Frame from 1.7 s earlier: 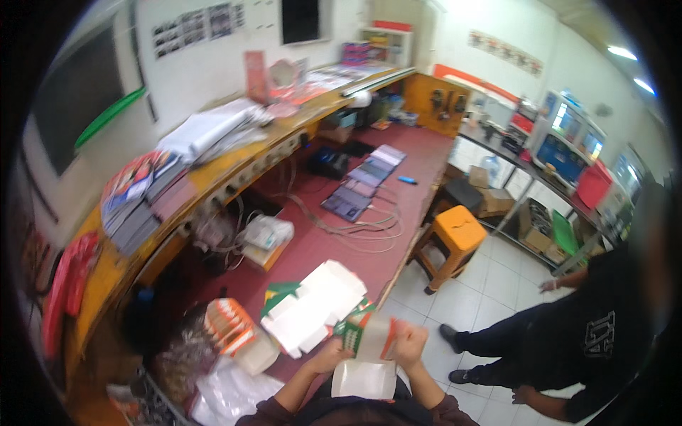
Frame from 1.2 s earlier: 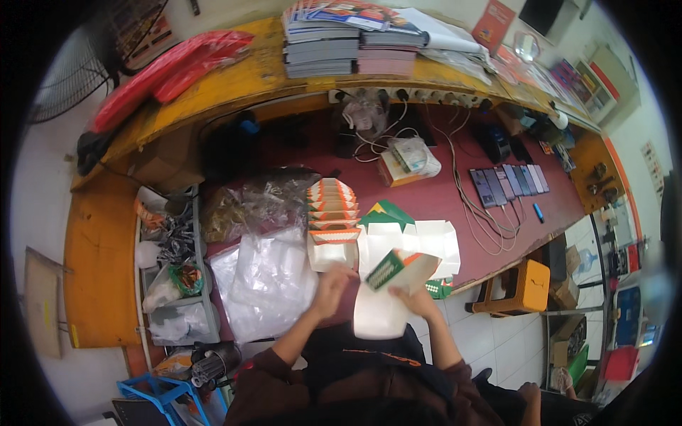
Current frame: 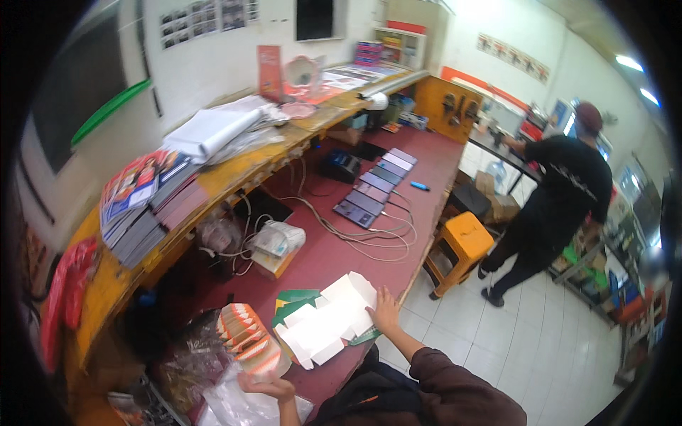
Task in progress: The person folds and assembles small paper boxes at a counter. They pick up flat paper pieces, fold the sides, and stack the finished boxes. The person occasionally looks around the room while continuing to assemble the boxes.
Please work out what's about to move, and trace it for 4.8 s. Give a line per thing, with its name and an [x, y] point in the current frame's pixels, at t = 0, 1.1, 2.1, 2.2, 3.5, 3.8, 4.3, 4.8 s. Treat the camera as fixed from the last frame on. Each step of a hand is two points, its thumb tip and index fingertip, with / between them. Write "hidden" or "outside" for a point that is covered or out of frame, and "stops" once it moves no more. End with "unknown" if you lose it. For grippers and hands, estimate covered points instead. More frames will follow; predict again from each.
printed paper food box: [328, 318] [366, 313] [367, 296] [370, 290] [378, 351] [412, 352] [458, 337] [437, 345]
left hand: [269, 371]/[243, 371] [358, 311]/[357, 305] [366, 321]/[360, 301] [344, 310]/[348, 299] [386, 329]/[376, 315] [415, 330]/[408, 315] [447, 351]/[443, 340] [404, 330]/[415, 324]
right hand: [368, 308]/[380, 289] [378, 320]/[382, 317] [371, 336]/[364, 312] [375, 331]/[367, 306] [414, 347]/[411, 341] [440, 356]/[439, 345] [413, 408]/[457, 366] [413, 383]/[433, 369]

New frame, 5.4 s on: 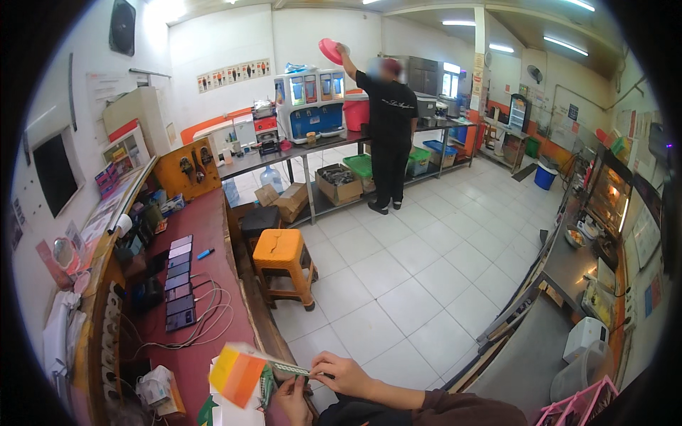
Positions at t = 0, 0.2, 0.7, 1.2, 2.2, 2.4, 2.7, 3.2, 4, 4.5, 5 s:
printed paper food box: [249, 376] [269, 399] [265, 410] [295, 373] [275, 398] [264, 381] [263, 388] [235, 394] outside outside [193, 420]
left hand: [295, 378]/[296, 376] [302, 383]/[303, 377] [300, 389]/[283, 374] [248, 383]/[257, 367] [299, 390]/[286, 384] [287, 386]/[270, 377] [292, 381]/[280, 375] [266, 385]/[246, 376] [238, 424]/[218, 418] [228, 417]/[219, 419] [219, 421]/[207, 414]
right hand: [314, 378]/[314, 374] [315, 377]/[311, 372] [314, 386]/[300, 377] [313, 366]/[305, 352] [296, 386]/[293, 381] [293, 388]/[286, 382] [291, 370]/[285, 366] [269, 374]/[260, 374] [237, 414]/[229, 415] [240, 417]/[230, 415] [234, 421]/[221, 417]

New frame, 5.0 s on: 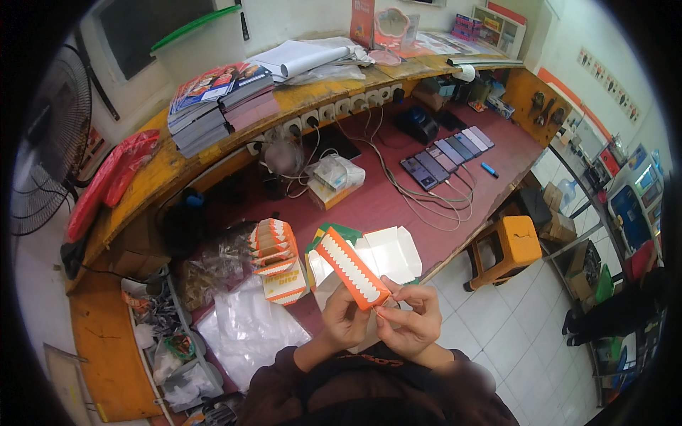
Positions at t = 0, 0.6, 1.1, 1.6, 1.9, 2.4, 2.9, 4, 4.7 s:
printed paper food box: [351, 271] [358, 237] [325, 246] [330, 265] [330, 268] [342, 267] [339, 248] [356, 236] [361, 308]
left hand: [366, 305]/[369, 288] [351, 267]/[354, 246] [362, 254]/[355, 238] [389, 275]/[381, 257] [374, 264]/[367, 250] [392, 283]/[386, 263] [380, 267]/[383, 260] [379, 274]/[383, 266] [362, 294]/[348, 292]
right hand: [371, 316]/[376, 309] [370, 284]/[361, 265] [383, 265]/[385, 262] [388, 262]/[388, 258] [381, 275]/[375, 257] [397, 259]/[393, 244] [388, 261]/[393, 259] [376, 282]/[379, 263] [368, 311]/[379, 297]

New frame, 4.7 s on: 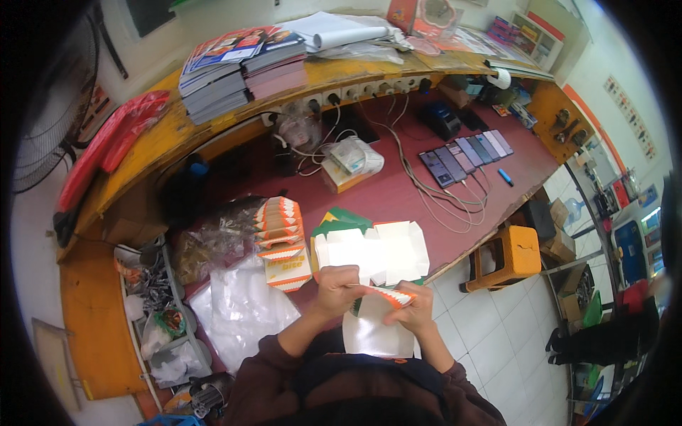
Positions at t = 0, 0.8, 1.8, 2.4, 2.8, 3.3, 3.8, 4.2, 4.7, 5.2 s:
printed paper food box: [379, 316] [344, 284] [288, 265] stops
printed paper food box: [371, 253] [371, 253] [364, 248] [382, 252] [405, 241] [430, 254] [452, 234] [434, 258] [420, 228] [408, 242]
left hand: [376, 295]/[359, 290] [284, 294]/[283, 290] [273, 267]/[251, 256] [374, 278]/[376, 262] [387, 256]/[383, 252] [404, 282]/[406, 269] [398, 278]/[399, 266] [394, 283]/[393, 266] [354, 240]/[361, 233] [373, 241]/[371, 233]
right hand: [376, 311]/[388, 297] [360, 295]/[365, 289] [339, 258]/[347, 236] [406, 268]/[411, 261] [405, 267]/[412, 259] [415, 273]/[419, 275] [398, 290]/[406, 275] [402, 296]/[408, 288] [387, 280]/[404, 259] [388, 273]/[390, 262]

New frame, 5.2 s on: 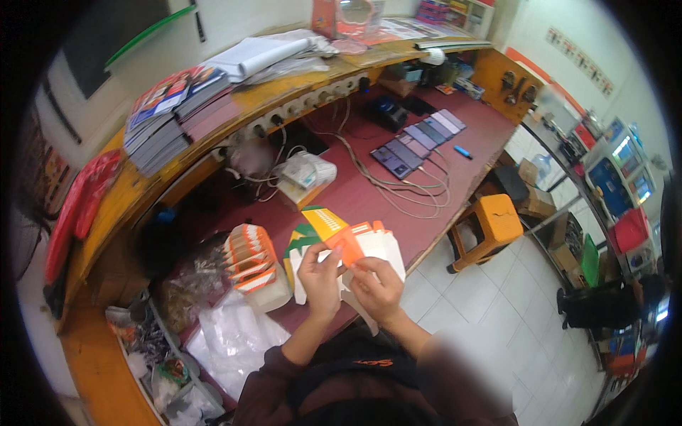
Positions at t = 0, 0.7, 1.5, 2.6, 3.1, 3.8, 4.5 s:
printed paper food box: [341, 245] [376, 264] [368, 287] [351, 273] [357, 268] [348, 275] [350, 271]
left hand: [334, 250]/[330, 242] [342, 254]/[341, 256] [330, 278]/[328, 264] [371, 288]/[365, 275] [358, 268]/[360, 254] [363, 277]/[362, 263] [378, 295]/[375, 285]
right hand: [357, 276]/[354, 266] [355, 276]/[354, 260] [357, 301]/[354, 292] [380, 259]/[371, 253] [373, 278]/[381, 274] [370, 286]/[370, 273] [388, 281]/[389, 281]

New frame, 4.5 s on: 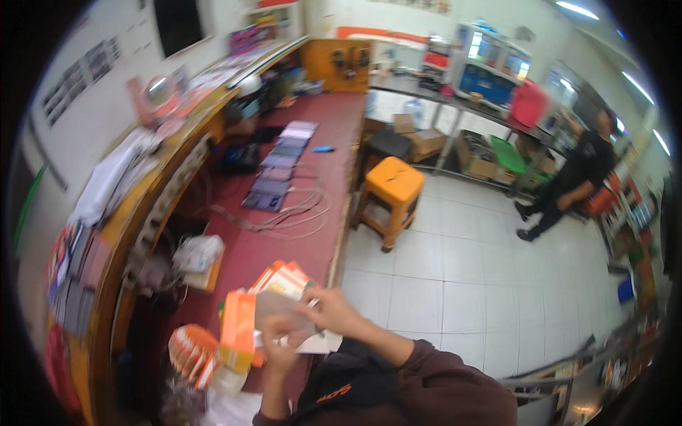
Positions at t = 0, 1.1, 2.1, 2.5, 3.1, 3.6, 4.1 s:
printed paper food box: [261, 325] [235, 329] [255, 298] [275, 329] [276, 330] [270, 319] [257, 324]
left hand: [297, 329]/[289, 324] [271, 317]/[265, 303] [248, 314]/[255, 310] [254, 319]/[251, 315] [263, 330]/[257, 320] [256, 327]/[246, 310] [253, 314]/[250, 303]
right hand: [298, 313]/[300, 312] [288, 331]/[274, 305] [289, 321]/[276, 304] [282, 318]/[279, 310] [282, 333]/[278, 327] [278, 342]/[260, 319] [282, 318]/[281, 308]

